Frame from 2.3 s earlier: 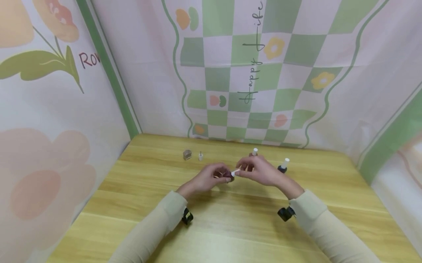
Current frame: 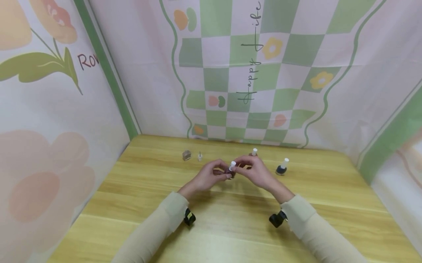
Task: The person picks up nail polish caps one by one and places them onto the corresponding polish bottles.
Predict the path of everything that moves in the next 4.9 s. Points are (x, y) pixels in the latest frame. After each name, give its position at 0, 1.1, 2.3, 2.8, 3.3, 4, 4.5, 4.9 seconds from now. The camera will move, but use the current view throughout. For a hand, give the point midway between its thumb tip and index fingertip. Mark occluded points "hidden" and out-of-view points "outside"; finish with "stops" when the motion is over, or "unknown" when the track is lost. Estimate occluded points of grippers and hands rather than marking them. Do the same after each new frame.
dark red nail polish bottle: (230, 174) (228, 162) (226, 157) stops
white brush cap of dark red polish: (233, 165) (229, 155) (226, 150) stops
left hand: (239, 172) (237, 162) (232, 156) (232, 156) (230, 156) (218, 166) (200, 162) (195, 155)
right hand: (240, 166) (238, 155) (236, 151) (235, 151) (237, 152) (236, 159) (220, 159) (214, 157)

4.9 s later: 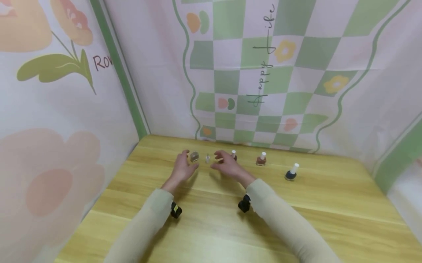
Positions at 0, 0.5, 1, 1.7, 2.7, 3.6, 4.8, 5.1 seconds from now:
gray nail polish bottle: (194, 156) (194, 156) (194, 156) (194, 155) (201, 157) (209, 164) (216, 170) (217, 171)
white brush cap of gray polish: (208, 159) (208, 159) (208, 159) (208, 159) (214, 163) (229, 168) (239, 166) (239, 167)
left hand: (203, 157) (202, 156) (203, 156) (204, 157) (211, 160) (221, 166) (229, 172) (229, 172)
right hand: (222, 159) (218, 159) (216, 159) (216, 160) (221, 166) (236, 170) (245, 167) (246, 166)

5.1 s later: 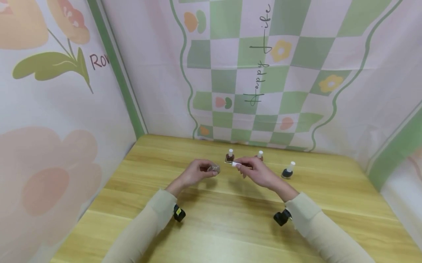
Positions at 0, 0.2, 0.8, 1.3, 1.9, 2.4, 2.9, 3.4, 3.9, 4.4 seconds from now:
white brush cap of gray polish: (236, 165) (236, 165) (235, 165) (234, 166) (232, 167) (231, 167) (230, 168) (229, 169) stops
left hand: (226, 171) (227, 171) (227, 172) (228, 173) (229, 173) (230, 174) (231, 174) (232, 175) stops

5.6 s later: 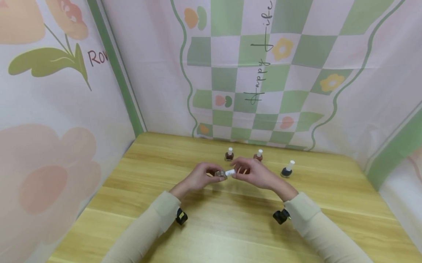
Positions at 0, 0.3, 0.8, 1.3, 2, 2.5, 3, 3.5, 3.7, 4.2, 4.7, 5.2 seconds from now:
gray nail polish bottle: (220, 175) (221, 175) (220, 174) (221, 175) (221, 175) (221, 174) (223, 174) (226, 176) (225, 175) (222, 173) (220, 171) (212, 165)
white brush cap of gray polish: (230, 172) (230, 172) (230, 173) (230, 173) (230, 173) (230, 171) (230, 170) (229, 169) (228, 169) (225, 167) (222, 164) (213, 159)
left hand: (233, 177) (234, 178) (234, 178) (234, 178) (234, 178) (234, 177) (235, 176) (235, 177) (235, 177) (232, 175) (229, 172) (222, 166)
right hand: (239, 171) (240, 173) (240, 174) (239, 174) (238, 174) (239, 173) (239, 170) (237, 170) (236, 170) (233, 168) (231, 166) (222, 160)

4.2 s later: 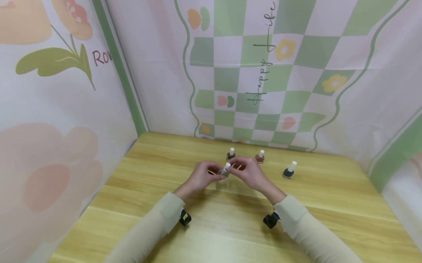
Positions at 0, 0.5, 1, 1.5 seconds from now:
gray nail polish bottle: (224, 173) (222, 171) (214, 165) (209, 160)
white brush cap of gray polish: (227, 167) (224, 164) (214, 159) (209, 154)
left hand: (234, 175) (230, 172) (224, 166) (218, 162)
right hand: (235, 167) (233, 165) (224, 159) (219, 155)

